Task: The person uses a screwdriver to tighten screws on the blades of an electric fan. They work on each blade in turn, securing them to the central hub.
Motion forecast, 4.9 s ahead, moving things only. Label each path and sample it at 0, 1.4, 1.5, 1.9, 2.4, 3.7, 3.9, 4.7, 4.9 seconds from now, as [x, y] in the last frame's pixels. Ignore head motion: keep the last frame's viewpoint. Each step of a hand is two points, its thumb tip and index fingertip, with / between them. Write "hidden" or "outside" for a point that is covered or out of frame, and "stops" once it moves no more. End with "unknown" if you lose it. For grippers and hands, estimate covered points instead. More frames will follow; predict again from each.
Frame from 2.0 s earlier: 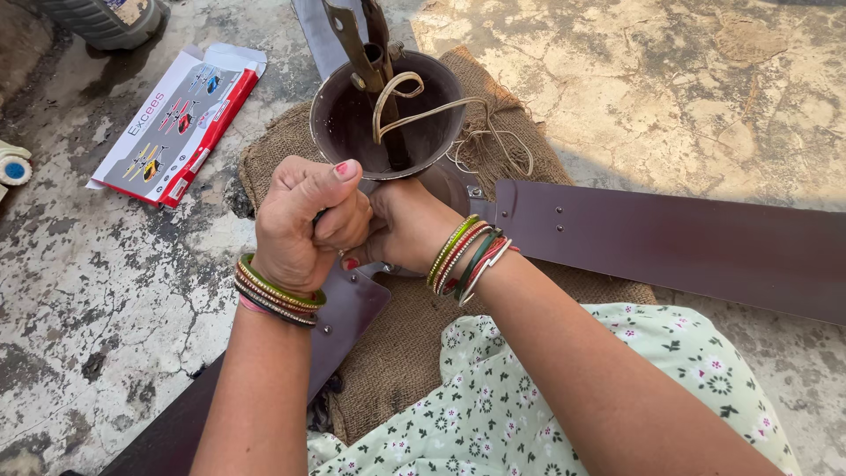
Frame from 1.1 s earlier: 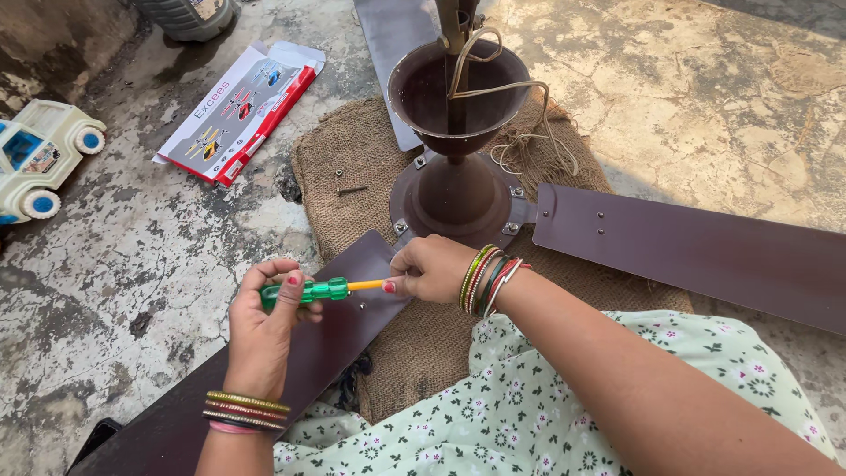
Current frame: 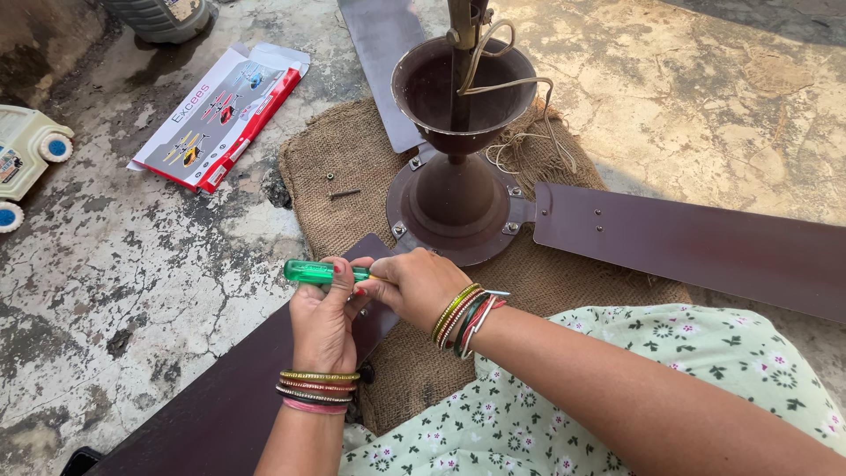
green screwdriver handle: [321, 272] [315, 255] [309, 255] [209, 271] [290, 273] [280, 274] [282, 275] [321, 270] [329, 270]
yellow-sleeved screwdriver shaft: [397, 279] hidden hidden [406, 263] [395, 222] [397, 213] [399, 217] [413, 217] [418, 215]
left hand: [341, 264]/[344, 263] [323, 254]/[329, 246] [318, 250]/[321, 242] [192, 257]/[207, 254] [290, 265]/[268, 259] [279, 262]/[270, 267] [285, 261]/[265, 267] [314, 262]/[311, 264] [319, 262]/[323, 264]
right hand: [362, 290]/[377, 289] [346, 266]/[355, 293] [346, 270]/[353, 290] [364, 254]/[377, 266] [413, 181]/[401, 206] [428, 175]/[416, 202] [421, 184]/[413, 209] [415, 197]/[404, 220] [394, 222]/[394, 226]

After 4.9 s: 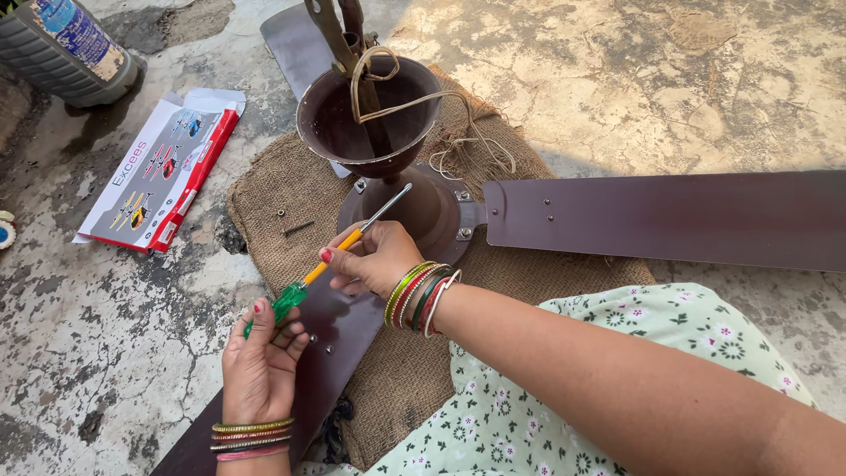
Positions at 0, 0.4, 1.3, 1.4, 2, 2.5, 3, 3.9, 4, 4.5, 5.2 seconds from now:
green screwdriver handle: [275, 309] [283, 311] [286, 309] [281, 315] [209, 325] [257, 297] [273, 291] [314, 235] [316, 230] [220, 302] [271, 324]
yellow-sleeved screwdriver shaft: [354, 237] [350, 234] [353, 247] [347, 257] [303, 269] [350, 276] [365, 273] [389, 255] [391, 254] [336, 297] [365, 301]
left hand: [261, 305]/[269, 304] [256, 304]/[278, 311] [269, 304]/[279, 307] [262, 304]/[270, 306] [195, 317]/[199, 321] [298, 284]/[275, 273] [317, 280]/[298, 270] [362, 224]/[318, 235] [364, 221]/[316, 233] [251, 282]/[225, 283] [287, 317]/[291, 313]
right hand: [327, 251]/[330, 253] [319, 259]/[320, 257] [325, 264]/[324, 265] [321, 269]/[320, 271] [343, 230]/[339, 238] [415, 256]/[405, 261] [411, 256]/[402, 260] [407, 258]/[407, 260] [408, 258]/[407, 259] [349, 319]/[355, 308] [315, 330]/[329, 331]

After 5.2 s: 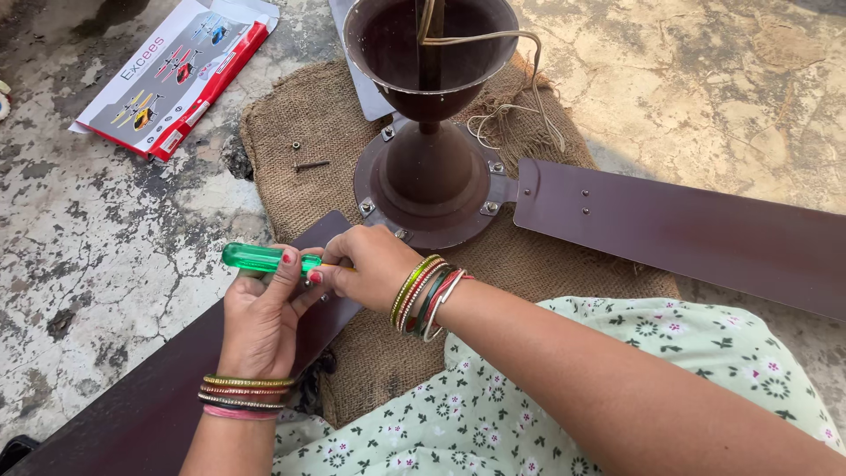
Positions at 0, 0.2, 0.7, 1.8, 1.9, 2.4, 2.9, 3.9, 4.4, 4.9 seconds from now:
green screwdriver handle: [270, 259] [273, 260] [281, 262] [244, 260] [243, 261] [112, 281] [224, 258] [225, 261] [255, 256] [260, 259]
yellow-sleeved screwdriver shaft: [373, 256] [381, 259] [399, 266] [390, 261] [387, 261] [374, 206] [351, 185] [333, 203] [356, 203] [361, 200]
left hand: [288, 256]/[292, 252] [292, 257]/[301, 255] [292, 252]/[305, 257] [251, 246]/[265, 249] [249, 245]/[265, 251] [109, 263]/[132, 266] [223, 243]/[238, 247] [215, 246]/[230, 253] [248, 241]/[257, 252] [252, 243]/[268, 259]
right hand: [315, 275]/[329, 280] [315, 271]/[316, 260] [310, 272]/[337, 271] [304, 273]/[351, 279] [302, 272]/[349, 278] [350, 201]/[368, 233] [349, 167]/[338, 180] [336, 196]/[320, 196] [341, 206]/[331, 205] [344, 205]/[335, 203]

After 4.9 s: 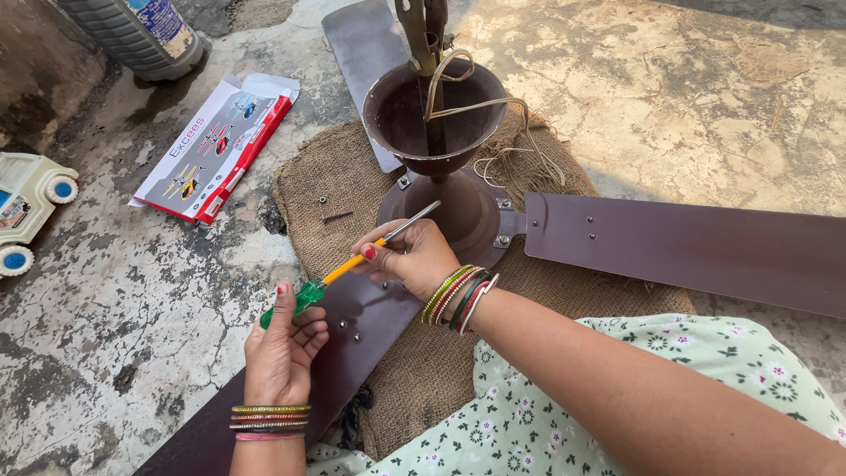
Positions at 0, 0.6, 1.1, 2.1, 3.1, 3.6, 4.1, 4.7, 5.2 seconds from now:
green screwdriver handle: [292, 304] [283, 302] [297, 310] [244, 313] [246, 311] [244, 311] [240, 303] [313, 261] [347, 246]
yellow-sleeved screwdriver shaft: [379, 243] [385, 251] [388, 260] [346, 274] [358, 289] [351, 274] [353, 277] [400, 268] [420, 265]
left hand: [284, 289]/[299, 304] [288, 289]/[278, 296] [300, 291]/[307, 299] [251, 297]/[235, 305] [264, 311]/[223, 292] [252, 307]/[220, 296] [260, 296]/[213, 284] [339, 261]/[293, 229] [363, 247]/[333, 208]
right hand: [365, 249]/[356, 248] [372, 251]/[367, 253] [368, 257]/[365, 260] [414, 278]/[427, 269] [429, 267]/[419, 261] [425, 272]/[414, 266] [420, 261]/[425, 266] [451, 271]/[431, 267] [447, 277]/[423, 270]

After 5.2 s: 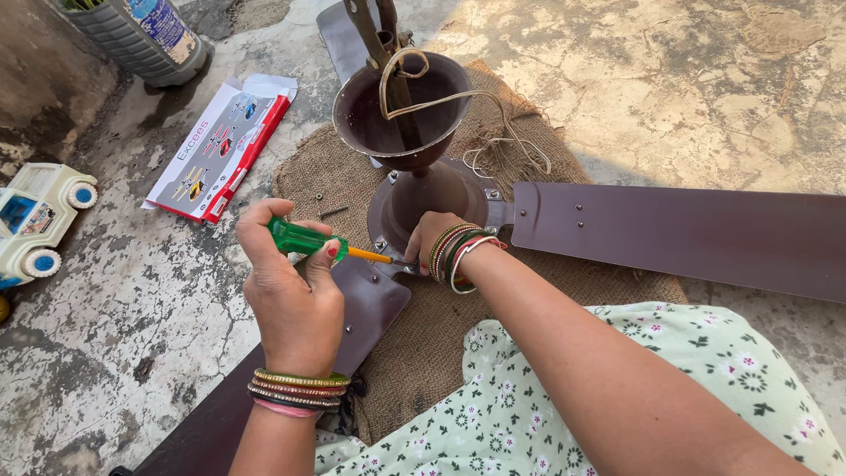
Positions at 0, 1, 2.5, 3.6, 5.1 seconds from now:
green screwdriver handle: [307, 242] [347, 211] hidden [342, 204] hidden
yellow-sleeved screwdriver shaft: [379, 258] [397, 256] hidden [382, 252] [369, 258]
left hand: [325, 242]/[288, 207] [369, 222]/[333, 185] [325, 126]/[366, 194] [367, 141]/[348, 203] [264, 151]/[300, 200]
right hand: [431, 267]/[408, 260] [375, 253]/[348, 212] [350, 231]/[342, 211] [366, 241]/[362, 227] [349, 238]/[327, 233]

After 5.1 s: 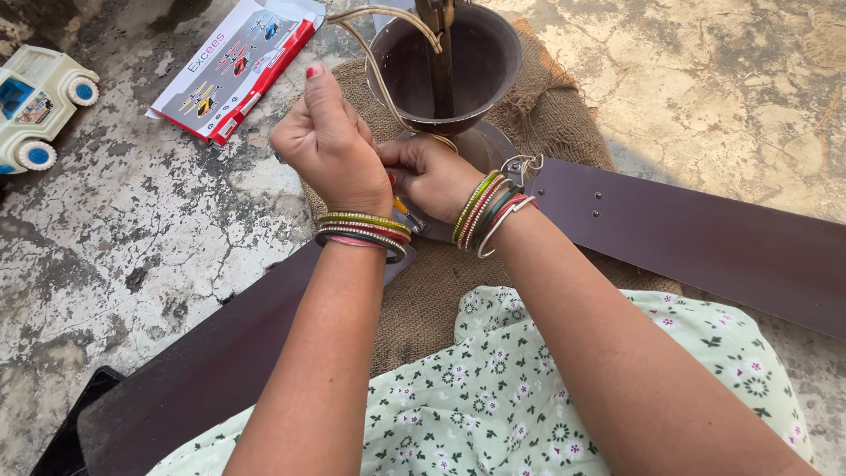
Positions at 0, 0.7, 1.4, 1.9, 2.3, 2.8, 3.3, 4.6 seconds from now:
green screwdriver handle: hidden hidden [373, 150] [387, 183] [238, 213] [173, 289] [233, 272] [270, 274]
yellow-sleeved screwdriver shaft: [400, 208] [401, 208] [402, 209] [401, 213] [329, 236] [294, 287] [337, 287] [357, 304]
left hand: [312, 68]/[343, 132] [365, 69]/[388, 143] [379, 75]/[374, 147] [384, 77]/[374, 147] [154, 153]/[199, 198] [107, 256]/[122, 281] [191, 237]/[194, 256] [230, 232]/[234, 253]
right hand: [380, 183]/[357, 174] [398, 191]/[385, 164] [389, 195]/[388, 165] [398, 194]/[395, 168] [431, 240]/[421, 222] [411, 227]/[424, 218] [409, 227]/[428, 226] [426, 229]/[428, 225]

